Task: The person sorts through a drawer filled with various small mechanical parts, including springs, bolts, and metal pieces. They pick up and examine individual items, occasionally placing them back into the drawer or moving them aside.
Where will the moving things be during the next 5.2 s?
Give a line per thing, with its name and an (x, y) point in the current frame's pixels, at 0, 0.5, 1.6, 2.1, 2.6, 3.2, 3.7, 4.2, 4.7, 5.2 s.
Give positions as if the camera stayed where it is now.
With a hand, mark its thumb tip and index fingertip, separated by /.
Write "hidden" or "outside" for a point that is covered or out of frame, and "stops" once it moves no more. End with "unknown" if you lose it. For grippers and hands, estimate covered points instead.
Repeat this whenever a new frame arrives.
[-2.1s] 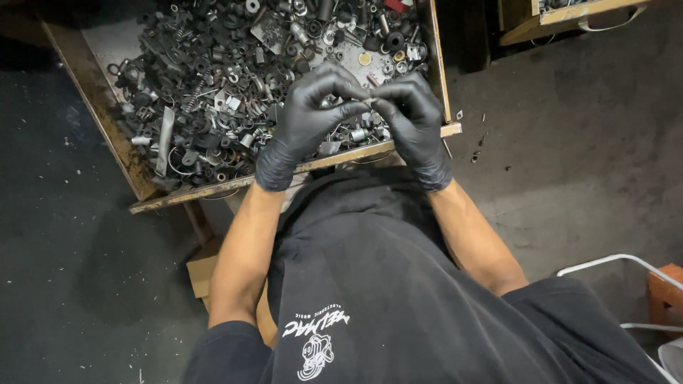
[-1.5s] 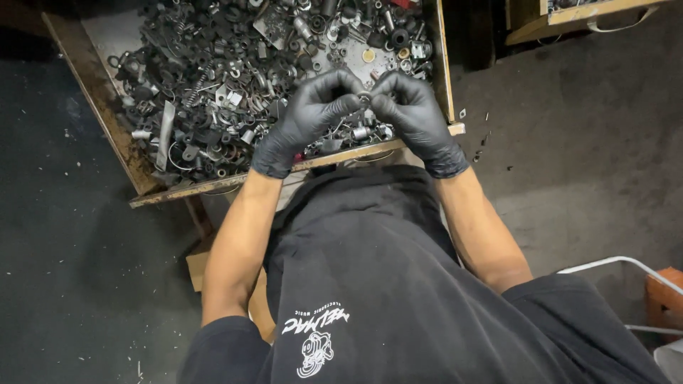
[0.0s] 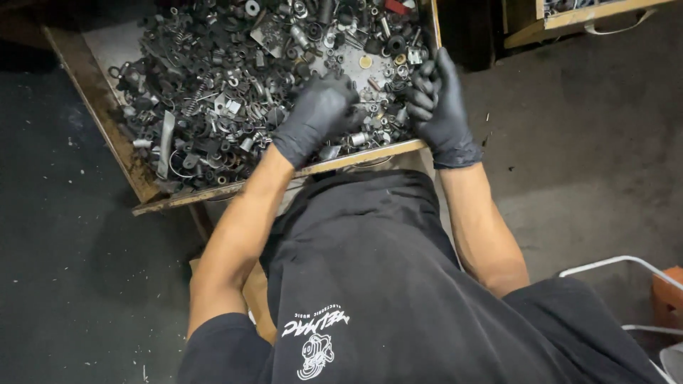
handful of metal washers: hidden (410, 88) (444, 82) (443, 85) (449, 81) (452, 81) (449, 81) (449, 79) (416, 96) hidden
left hand: (359, 109)/(346, 110) (379, 85)/(370, 86) (375, 128)/(398, 105) (375, 125)/(394, 107) (393, 122)/(398, 111) (377, 124)/(399, 120) (397, 114)/(402, 120) (401, 114)/(405, 114) (405, 95)/(401, 87) (364, 84)/(351, 59)
right hand: (443, 49)/(430, 69) (423, 53)/(395, 60) (457, 44)/(440, 65) (452, 49)/(435, 67) (461, 45)/(443, 63) (463, 46)/(446, 64) (458, 44)/(441, 63) (458, 41)/(441, 60) (410, 89)/(414, 65) (457, 47)/(453, 87)

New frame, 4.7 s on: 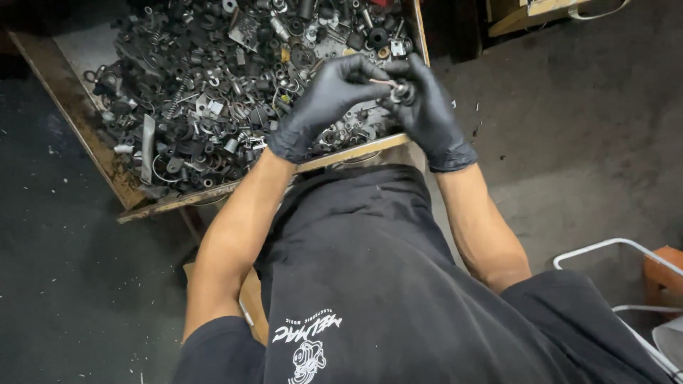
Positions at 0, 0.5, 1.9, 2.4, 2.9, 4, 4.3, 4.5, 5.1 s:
handful of metal washers: (402, 92) hidden hidden hidden (391, 82) (412, 71) (414, 71) (407, 68) (401, 68)
left hand: (390, 91)/(386, 83) (350, 81)/(335, 56) (337, 106)/(326, 79) (319, 82)/(328, 73) (328, 71)/(332, 75) (349, 74)/(352, 59) (343, 76)/(354, 56) (349, 84)/(352, 80) (376, 60)/(375, 55)
right hand: (396, 85)/(399, 60) (441, 39)/(439, 81) (454, 33)/(447, 74) (449, 34)/(443, 74) (399, 49)/(388, 63) (431, 34)/(413, 56) (434, 36)/(414, 63) (423, 35)/(401, 52) (414, 31)/(402, 48)

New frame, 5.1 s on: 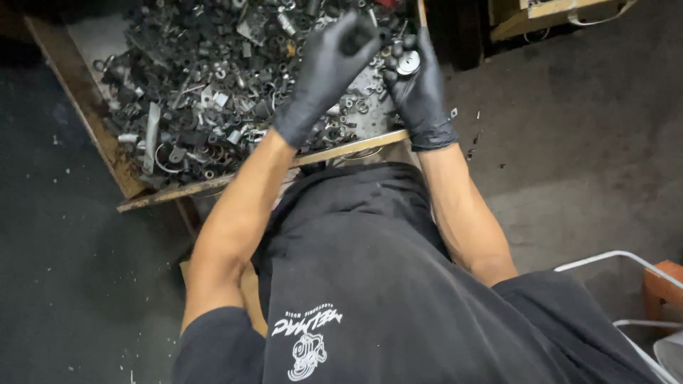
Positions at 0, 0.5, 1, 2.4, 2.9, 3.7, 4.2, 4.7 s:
handful of metal washers: (408, 63) (419, 65) (415, 65) (439, 85) (447, 88) (453, 87) (453, 89) (461, 83)
left hand: (384, 52)/(384, 46) (369, 102)/(375, 105) (364, 96)/(373, 101) (361, 104)/(350, 89) (370, 69)/(382, 59) (399, 107)/(408, 61) (368, 91)/(389, 80) (371, 129)/(378, 112)
right hand: (422, 27)/(409, 44) (441, 27)/(421, 52) (440, 28)/(414, 39) (457, 46)/(446, 71) (465, 48)/(453, 72) (471, 50)/(456, 72) (471, 52)/(457, 72) (476, 48)/(462, 70)

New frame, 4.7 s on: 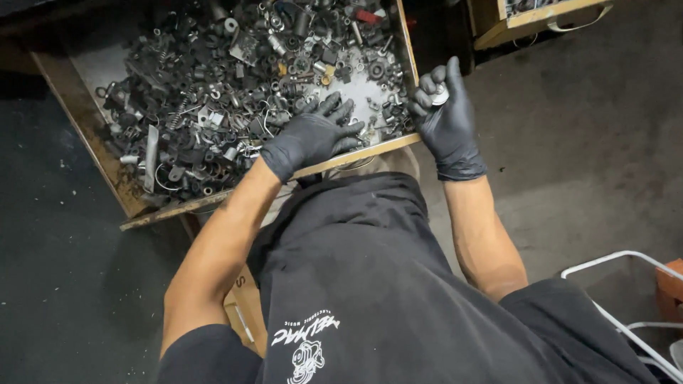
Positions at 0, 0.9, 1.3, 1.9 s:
handful of metal washers: (440, 95) (442, 101) (437, 99) (422, 99)
left hand: (356, 142)/(364, 125) (338, 129)/(344, 127) (302, 59)/(308, 63) (314, 74)/(322, 80)
right hand: (451, 62)/(439, 83) (457, 63)/(445, 87) (449, 64)/(439, 88) (433, 65)/(419, 74)

